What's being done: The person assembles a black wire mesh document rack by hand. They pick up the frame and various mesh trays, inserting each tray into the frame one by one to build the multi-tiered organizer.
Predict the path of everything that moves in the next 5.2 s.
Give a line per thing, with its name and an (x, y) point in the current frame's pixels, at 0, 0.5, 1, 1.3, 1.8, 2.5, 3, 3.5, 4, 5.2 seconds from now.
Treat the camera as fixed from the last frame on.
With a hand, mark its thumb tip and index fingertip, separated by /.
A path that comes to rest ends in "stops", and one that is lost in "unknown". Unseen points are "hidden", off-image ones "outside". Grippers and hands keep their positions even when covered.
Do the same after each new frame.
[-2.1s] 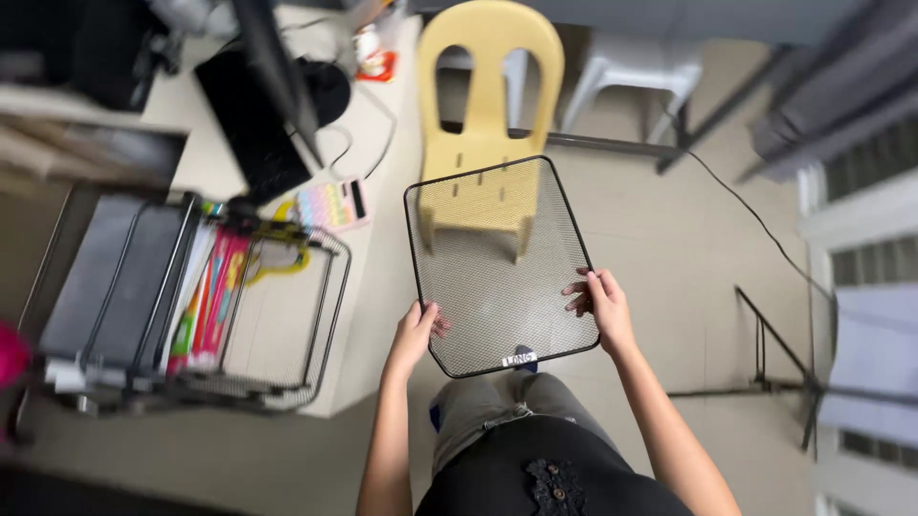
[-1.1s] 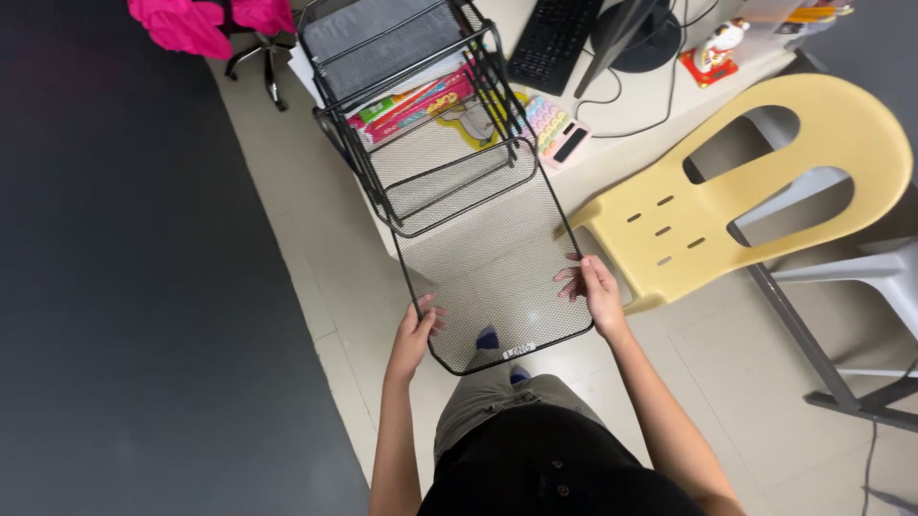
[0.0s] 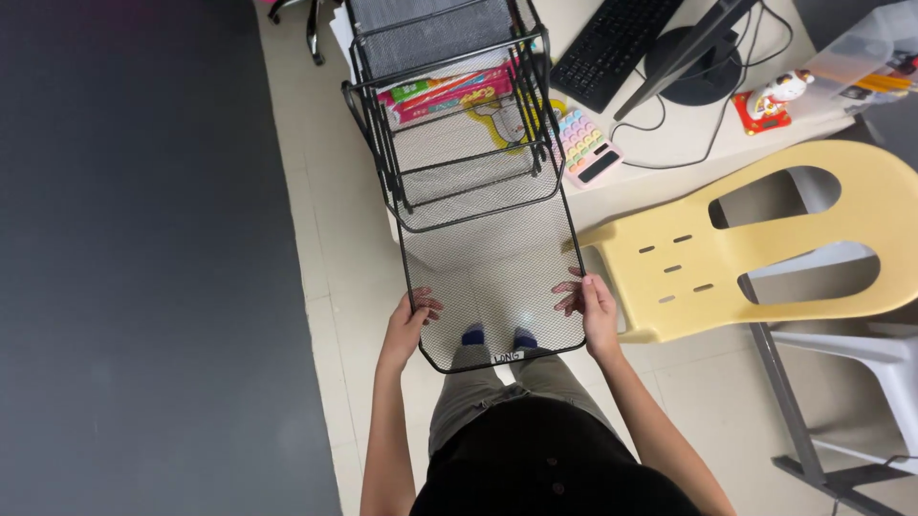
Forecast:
black mesh tray labeled LONG: (491, 258) (501, 267) (508, 264) (511, 266) (504, 262) (482, 223) (468, 221) (471, 220) (469, 213) (465, 210)
left hand: (425, 308)/(429, 292) (440, 324)/(442, 307) (444, 318)/(447, 302) (444, 319)/(446, 303) (437, 314)/(441, 297) (419, 259)/(395, 232) (398, 226)/(363, 190) (392, 210)/(363, 177) (387, 197)/(366, 188) (395, 213)/(373, 197)
right hand: (588, 278)/(570, 271) (602, 277)/(582, 272) (607, 276)/(587, 272) (608, 281)/(589, 275) (600, 277)/(581, 271) (560, 237)/(558, 222) (545, 219)/(558, 157) (518, 174)/(525, 139) (514, 155)/(532, 146) (517, 182)/(528, 157)

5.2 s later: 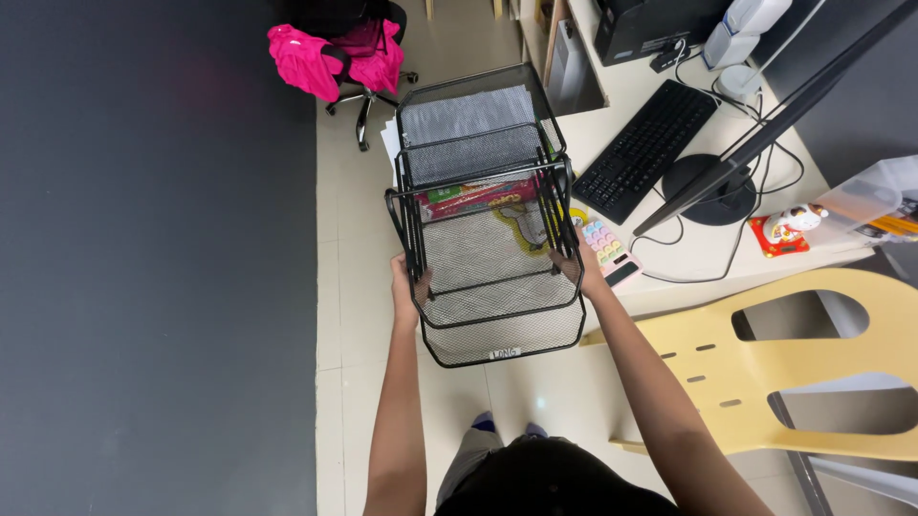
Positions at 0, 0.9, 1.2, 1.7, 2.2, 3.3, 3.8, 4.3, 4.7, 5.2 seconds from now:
black mesh tray labeled LONG: (496, 274) (498, 265) (490, 259) (487, 256) (488, 249) (481, 239) (480, 226) (481, 221) (479, 212) (484, 210)
black wire document rack frame: (488, 218) (488, 218) (488, 218) (488, 218) (488, 218) (488, 218) (488, 218) (488, 218) (488, 218) (480, 183)
left hand: (429, 270)/(410, 253) (432, 267)/(414, 254) (432, 273)/(406, 245) (424, 267)/(403, 252) (427, 265)/(410, 246) (418, 269)/(406, 252) (426, 260)/(413, 239) (412, 256)/(407, 242) (404, 250)/(402, 243) (421, 226)/(402, 204)
right hand: (549, 252)/(562, 229) (552, 242)/(575, 230) (547, 256)/(561, 219) (547, 240)/(565, 219) (549, 248)/(561, 222) (543, 249)/(557, 220) (544, 243)/(550, 219) (578, 229)/(564, 224) (565, 222)/(563, 212) (552, 208)/(563, 180)

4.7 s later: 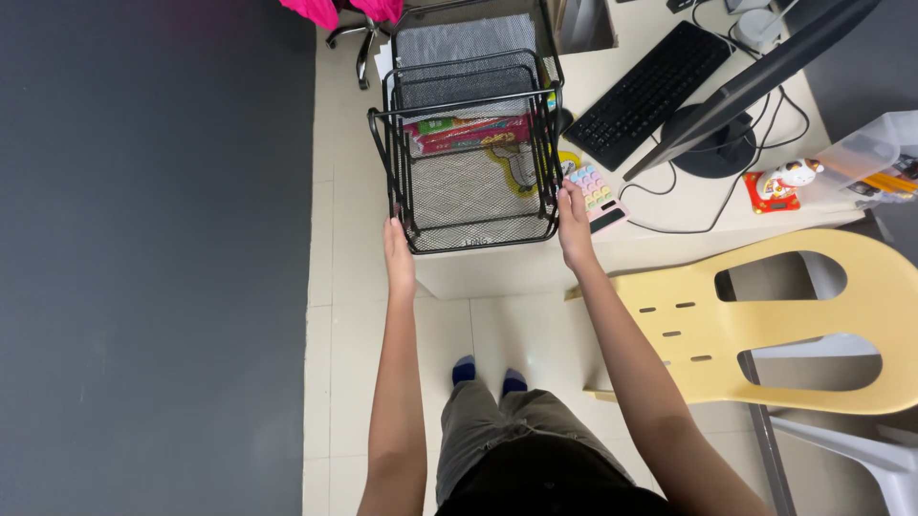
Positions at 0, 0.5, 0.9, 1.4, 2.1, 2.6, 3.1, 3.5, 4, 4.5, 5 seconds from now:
black mesh tray labeled LONG: (473, 179) (492, 169) stops
black wire document rack frame: (468, 146) (472, 147) (471, 154) (471, 153) (475, 149) (474, 149) (499, 137) stops
left hand: (393, 221)/(391, 214) (411, 196)/(390, 172) (408, 196)/(392, 169) (403, 192)/(391, 170) (409, 187)/(388, 163) (409, 187)/(392, 168) (377, 267)/(372, 244) (290, 280)/(300, 261) (275, 200)/(291, 191) (298, 107)/(316, 104) (385, 68)/(397, 63)
right hand: (562, 191)/(560, 181) (549, 176)/(560, 147) (541, 184)/(554, 147) (541, 180)/(551, 151) (546, 178)/(557, 148) (553, 171)/(573, 141) (438, 244)/(429, 216) (319, 262)/(306, 234) (318, 203)/(314, 169) (330, 113)/(330, 77) (383, 81)/(397, 43)

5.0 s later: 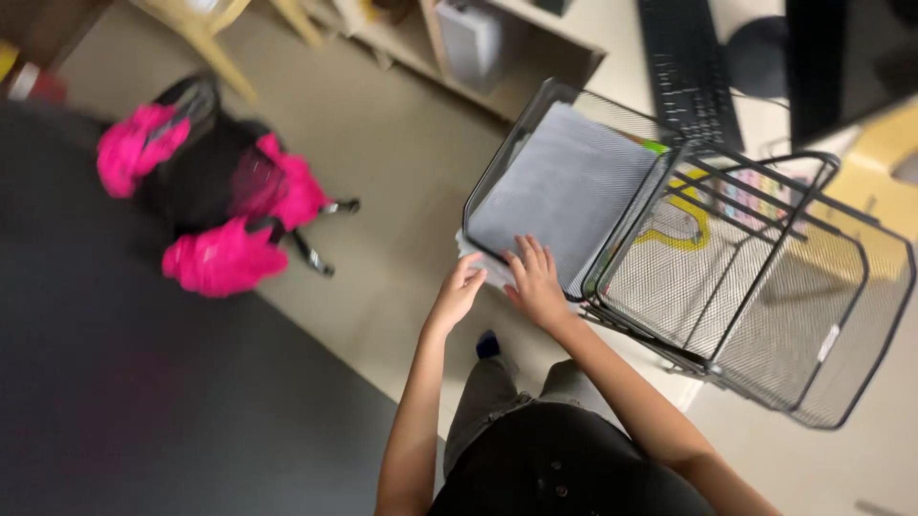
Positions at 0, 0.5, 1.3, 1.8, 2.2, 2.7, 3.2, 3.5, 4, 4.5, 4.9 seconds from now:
black mesh tray labeled SHORT: (571, 189) (561, 192) (508, 177) (436, 213) (418, 264) (449, 361) (537, 463) outside (691, 513) (780, 450) (804, 404)
left hand: (484, 272)/(480, 256) (469, 232)/(466, 228) (410, 197)/(412, 192) (348, 277)/(353, 274) (356, 359)/(360, 345) (404, 458)/(400, 443) outside outside outside outside (771, 478)/(758, 472)
right hand: (509, 288)/(505, 250) (508, 278)/(511, 253) (513, 282)/(516, 253) (506, 274)/(504, 244) (505, 298)/(495, 269) (540, 367)/(523, 339) (615, 425)/(584, 400) (694, 471)/(651, 446) (763, 469)/(734, 456) (838, 402)/(802, 393) (862, 366)/(829, 359)

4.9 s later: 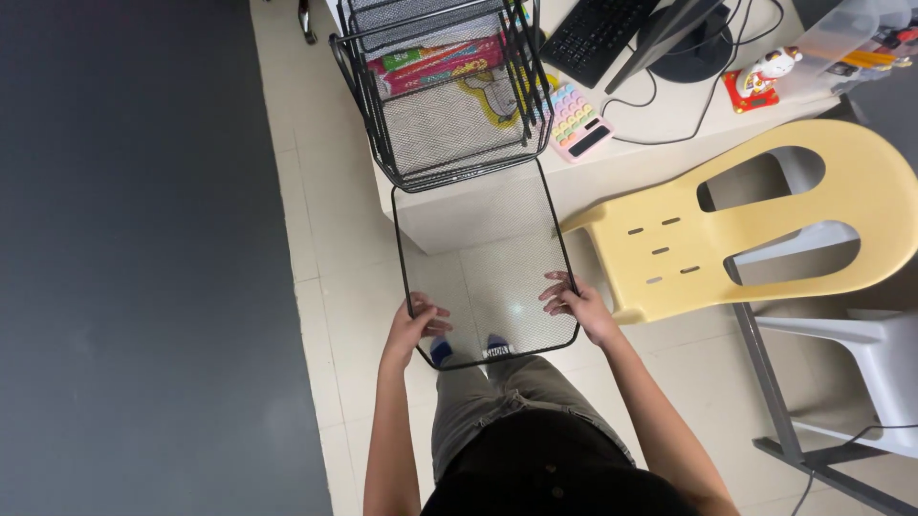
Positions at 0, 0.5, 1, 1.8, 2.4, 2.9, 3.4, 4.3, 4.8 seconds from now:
black mesh tray labeled SHORT: (482, 261) (484, 256) (443, 263) (452, 263) (504, 274) (650, 282) (663, 262) (499, 217) (613, 291)
left hand: (432, 308)/(430, 302) (430, 301)/(433, 298) (395, 310)/(399, 308) (401, 310)/(406, 309) (446, 312)/(450, 312) (553, 298)/(558, 297) (541, 258)/(552, 253) (420, 198)/(406, 171) (494, 268)/(530, 283)
right hand: (561, 293)/(547, 277) (562, 265)/(556, 254) (509, 170)/(528, 148) (519, 201)/(511, 199) (571, 258)/(564, 240) (752, 308)/(749, 277) (738, 341)/(778, 292) (599, 230)/(602, 179) (697, 350)/(719, 302)

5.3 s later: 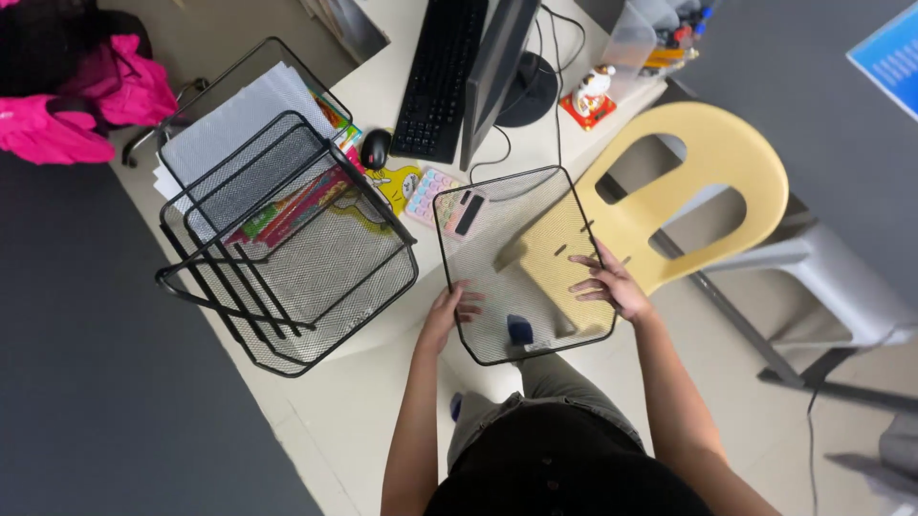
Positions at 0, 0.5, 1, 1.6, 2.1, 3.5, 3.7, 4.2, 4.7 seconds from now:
black mesh tray labeled SHORT: (522, 265) (480, 218) (473, 181) (463, 165) (428, 179) stops
black wire document rack frame: (280, 241) (280, 241) (280, 241) (280, 241) (269, 226) (268, 238) stops
left hand: (460, 287)/(475, 284) (444, 269)/(441, 258) (448, 243)/(421, 236) (408, 321)/(413, 315) (250, 324)/(231, 318) (255, 314)/(207, 300) (254, 314)/(209, 299) (244, 312)/(206, 298) (240, 314)/(198, 307)
right hand: (594, 274)/(593, 237) (544, 212)/(537, 193) (542, 225)/(549, 193) (510, 220)/(515, 192) (372, 209)/(375, 196) (364, 216)/(357, 178) (364, 212)/(358, 182) (361, 210)/(357, 180) (365, 203)/(364, 178)

